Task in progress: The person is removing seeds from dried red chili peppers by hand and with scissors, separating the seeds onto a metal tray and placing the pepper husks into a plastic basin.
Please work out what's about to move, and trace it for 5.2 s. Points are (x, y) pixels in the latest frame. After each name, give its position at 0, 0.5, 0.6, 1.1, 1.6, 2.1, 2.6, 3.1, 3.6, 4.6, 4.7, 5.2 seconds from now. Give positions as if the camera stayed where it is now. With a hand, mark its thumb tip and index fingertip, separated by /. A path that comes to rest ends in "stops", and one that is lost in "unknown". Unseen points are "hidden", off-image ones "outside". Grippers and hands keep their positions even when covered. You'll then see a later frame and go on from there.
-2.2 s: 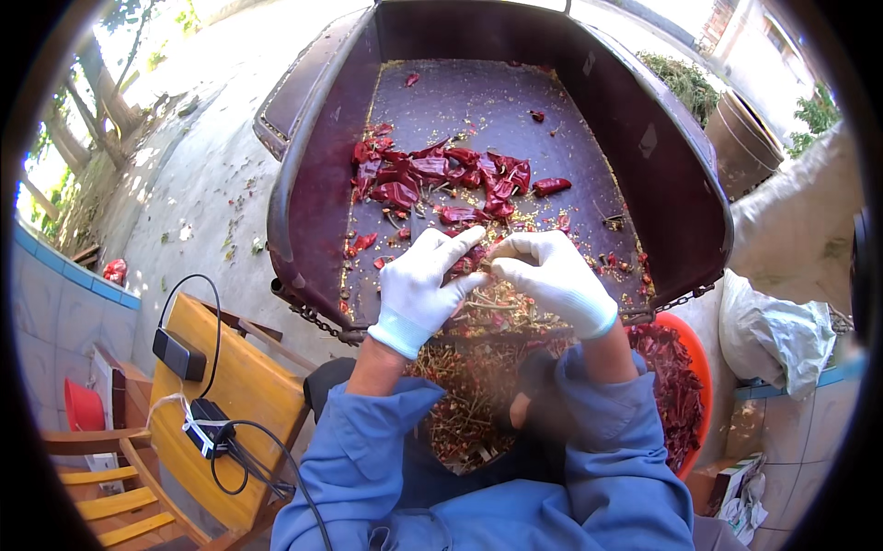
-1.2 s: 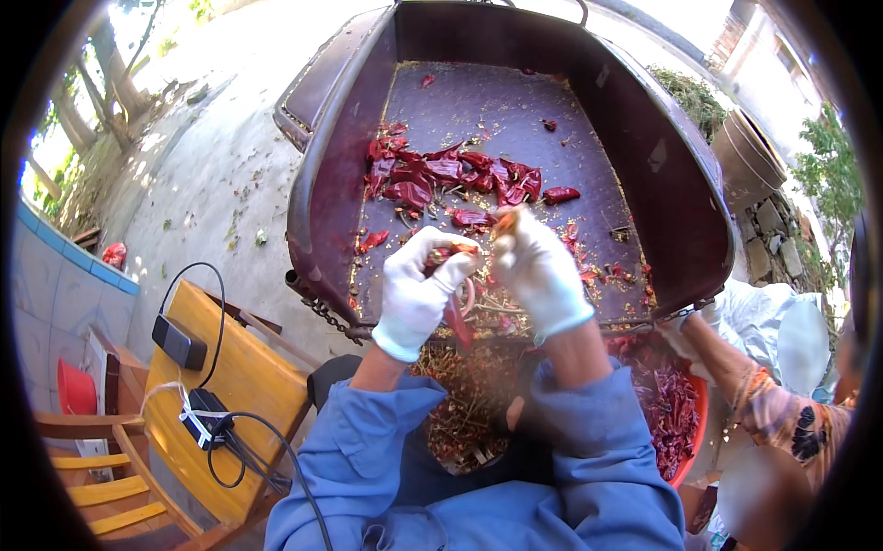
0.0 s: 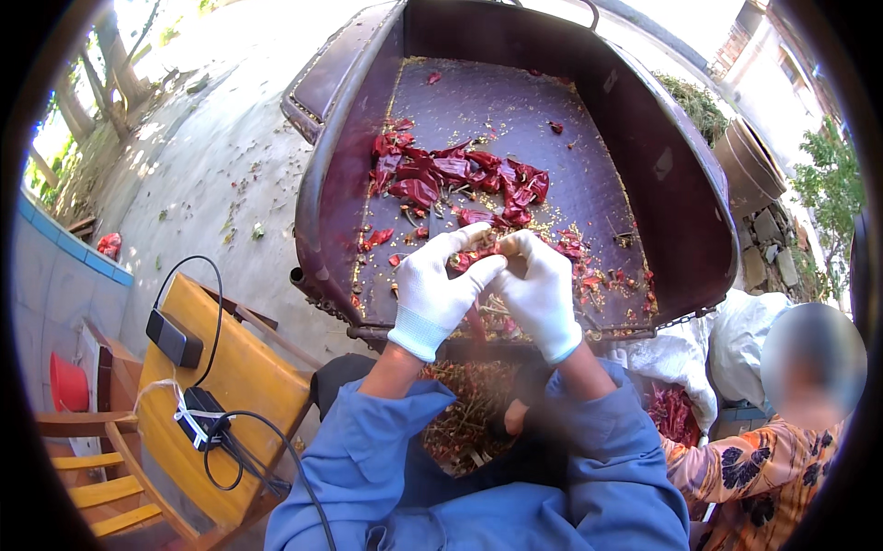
bunch of dried red chili peppers: (469, 264) (468, 257) (465, 263) (466, 263) (453, 284) (452, 282) (477, 264) (470, 274) (463, 270) (459, 273) (460, 273) (474, 271)
left hand: (494, 263)/(478, 228) (477, 260)/(468, 244) (473, 261)/(469, 249) (472, 264)/(466, 248) (447, 243)/(452, 247) (454, 255)/(452, 244) (504, 279)/(483, 228) (487, 276)/(478, 261) (478, 255)/(472, 241) (500, 264)/(449, 191) (495, 275)/(439, 189) (405, 251)/(436, 188)
right hand: (492, 262)/(501, 250) (492, 256)/(498, 235) (472, 262)/(486, 242) (494, 236)/(483, 244) (550, 200)/(538, 177) (544, 201)/(545, 198) (499, 237)/(501, 230) (483, 256)/(488, 244) (531, 206)/(525, 190) (482, 277)/(459, 241) (464, 283)/(449, 249) (456, 286)/(448, 264)

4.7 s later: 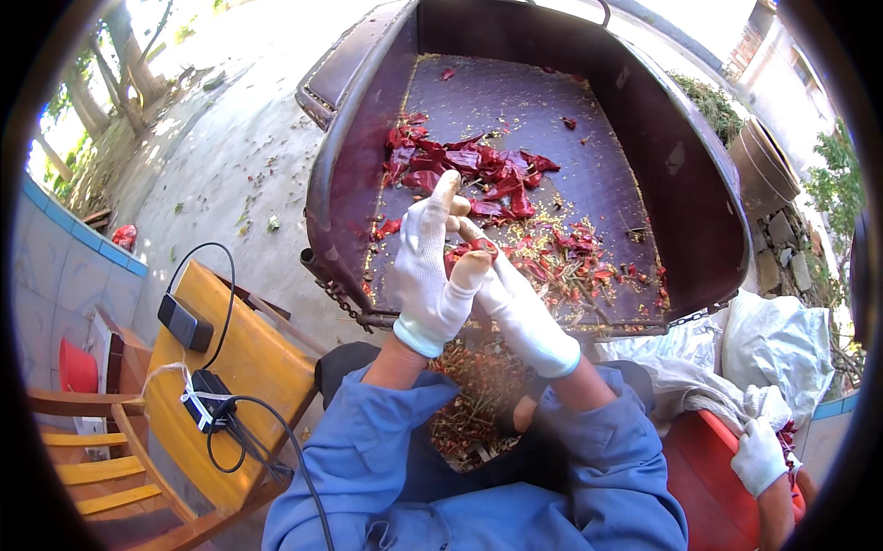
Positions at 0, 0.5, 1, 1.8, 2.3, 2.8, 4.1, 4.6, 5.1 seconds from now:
scissors with pinkish loop handles: (451, 279) (451, 279) (451, 279) (442, 287) (469, 303) (494, 296) (481, 314) (495, 320) (499, 324)
bunch of dried red chili peppers: (466, 256) (483, 257) (544, 261) (569, 274) (559, 279) (546, 288) (544, 280) (527, 305) (526, 310)
left hand: (500, 256)/(446, 173) (410, 230)/(443, 173) (447, 292)/(420, 267) (436, 319)/(407, 277) (480, 296)/(467, 250) (480, 308)/(497, 261) (484, 309)/(482, 290) (474, 324)/(497, 283) (477, 325)/(502, 289)
right hand: (470, 266)/(458, 235) (463, 271)/(456, 249) (520, 265)/(515, 241) (543, 274)/(537, 256) (533, 287)/(529, 261) (525, 306)/(517, 273) (517, 292)/(514, 276) (519, 320)/(509, 286) (524, 320)/(518, 304)

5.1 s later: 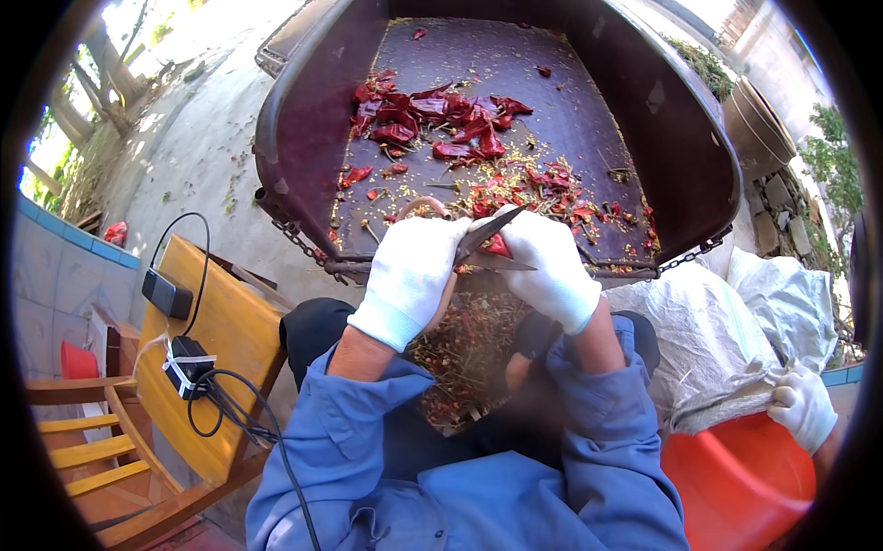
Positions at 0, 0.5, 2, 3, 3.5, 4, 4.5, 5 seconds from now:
scissors with pinkish loop handles: (459, 252) (478, 282) (418, 231) (425, 232) (428, 229) (435, 226) hidden hidden
orange-red plastic basin: (738, 482) (738, 482) (738, 482) (653, 476) (652, 464) (647, 408) (650, 374) (673, 355)
bunch of dried red chili peppers: (494, 242) (501, 223) (668, 333) (619, 435) (619, 435) (619, 435) (619, 435) hidden
left hand: (446, 264)/(467, 222) (466, 286)/(477, 260) (416, 212)/(405, 194) (405, 208)/(400, 188) (410, 210)/(407, 191) (413, 210)/(410, 193) (421, 219)/(416, 200) (441, 213)/(436, 204)
right hand: (497, 258)/(489, 240) (513, 228)/(497, 202) (652, 333)/(659, 322) (548, 422)/(580, 427) (557, 423)/(578, 412) (547, 386)/(571, 371) (572, 345)/(585, 334) (610, 218)/(610, 203)

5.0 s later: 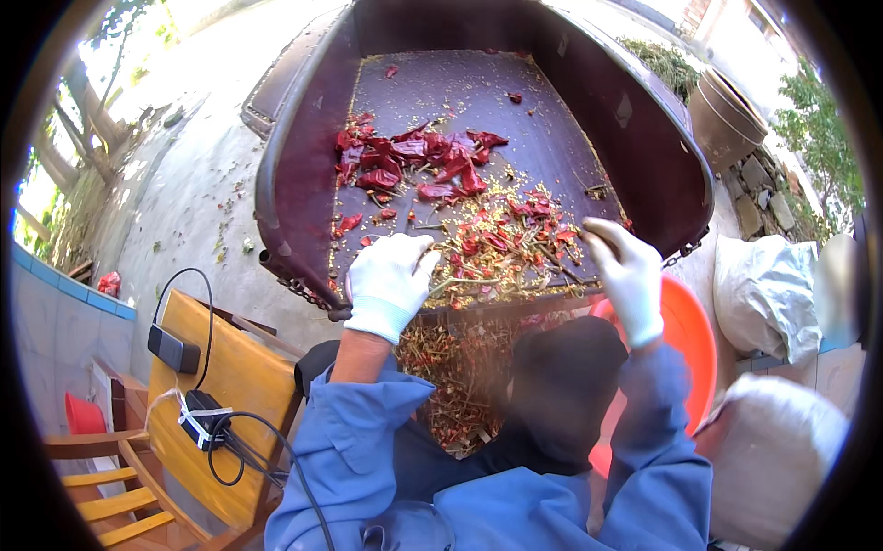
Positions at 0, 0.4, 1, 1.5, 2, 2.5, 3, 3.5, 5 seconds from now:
bunch of dried red chili peppers: hidden (479, 183) (477, 262) (459, 272) (447, 274) (411, 275) (453, 269) (451, 273) (456, 264)
left hand: (435, 254)/(429, 245) (432, 252)/(427, 242) (484, 277)/(483, 232) (466, 277)/(461, 261) (424, 240)/(438, 246) (392, 230)/(414, 236) (461, 266)/(455, 256) (443, 254)/(449, 260) (458, 262)/(453, 260)
right hand: (593, 240)/(592, 226) (478, 191)/(489, 184) (491, 246)/(483, 253) (468, 263)/(477, 259) (555, 188)/(543, 196) (512, 230)/(518, 256) (469, 256)/(481, 263) (485, 239)/(478, 266) (469, 272)/(461, 243)

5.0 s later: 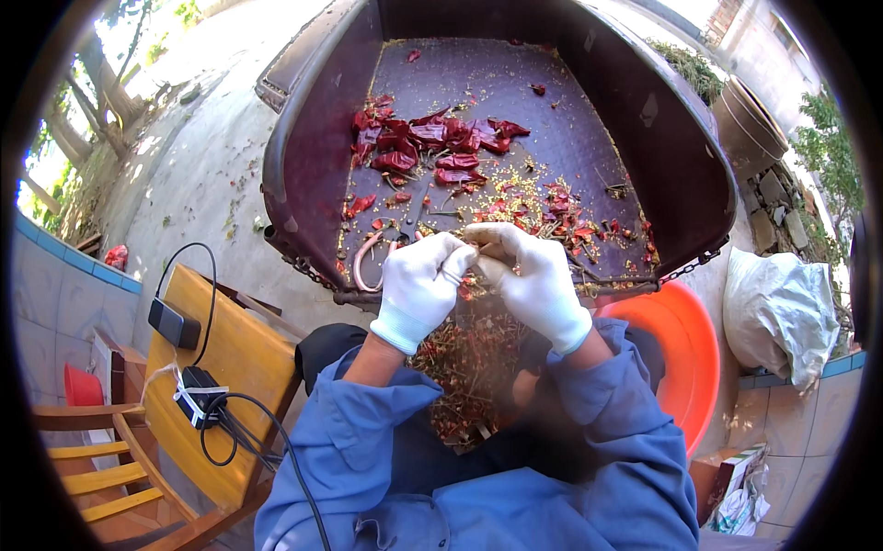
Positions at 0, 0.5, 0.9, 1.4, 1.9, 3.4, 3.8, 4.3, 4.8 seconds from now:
bunch of dried red chili peppers: (466, 253) (416, 264) (445, 255) (411, 216) hidden hidden hidden hidden hidden
left hand: (468, 251)/(464, 249) (403, 215)/(431, 230) (465, 240)/(469, 242) (397, 172)/(421, 180) (638, 262)/(643, 276) (465, 206)/(471, 208) (493, 237)/(483, 194) (487, 240)/(476, 217) (489, 244)/(484, 237)
right hand: (479, 262)/(472, 232) (510, 228)/(493, 220) (483, 250)/(481, 243) (510, 401)/(492, 392) (549, 462)/(532, 448) (531, 148)/(534, 141) (499, 213)/(492, 197) (487, 228)/(485, 210) (507, 202)/(491, 197)

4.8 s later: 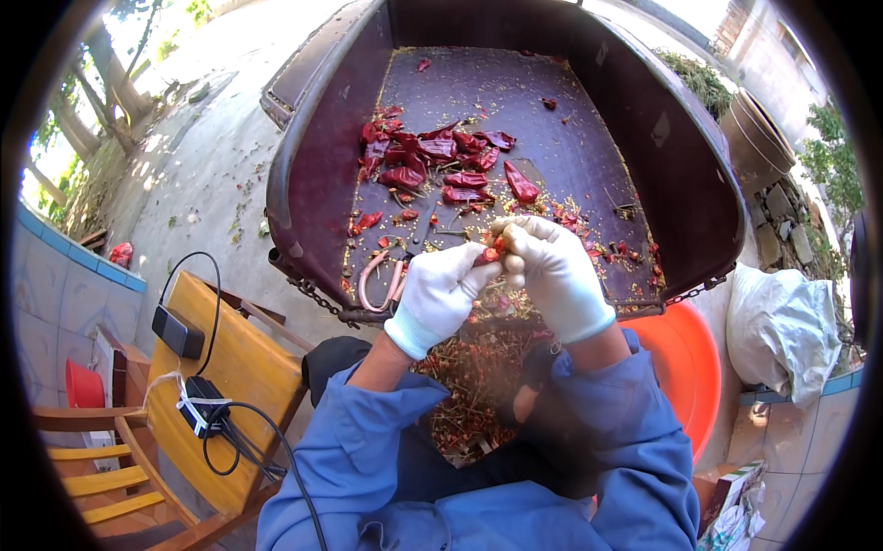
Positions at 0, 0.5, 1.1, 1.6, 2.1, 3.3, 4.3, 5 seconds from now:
bunch of dried red chili peppers: (488, 253) (430, 251) (449, 254) (448, 253) (455, 244) (409, 265) (442, 251) (455, 255)
broad dried red chili pepper: (520, 182) (519, 181) (480, 226) (474, 233) (467, 236) hidden hidden hidden
left hand: (495, 270)/(490, 261) (432, 231)/(441, 205) (482, 254)/(469, 203) (482, 251)/(478, 223) (469, 244)/(479, 242) (395, 217)/(422, 233) (463, 252)/(451, 235) (472, 263)/(465, 251)
right hand: (514, 228)/(498, 221) (525, 197)/(532, 178) (503, 210)/(495, 225) (496, 225)/(482, 228) (483, 227)/(475, 234) (494, 197)/(503, 189) (469, 254)/(469, 238) (472, 242)/(470, 244)

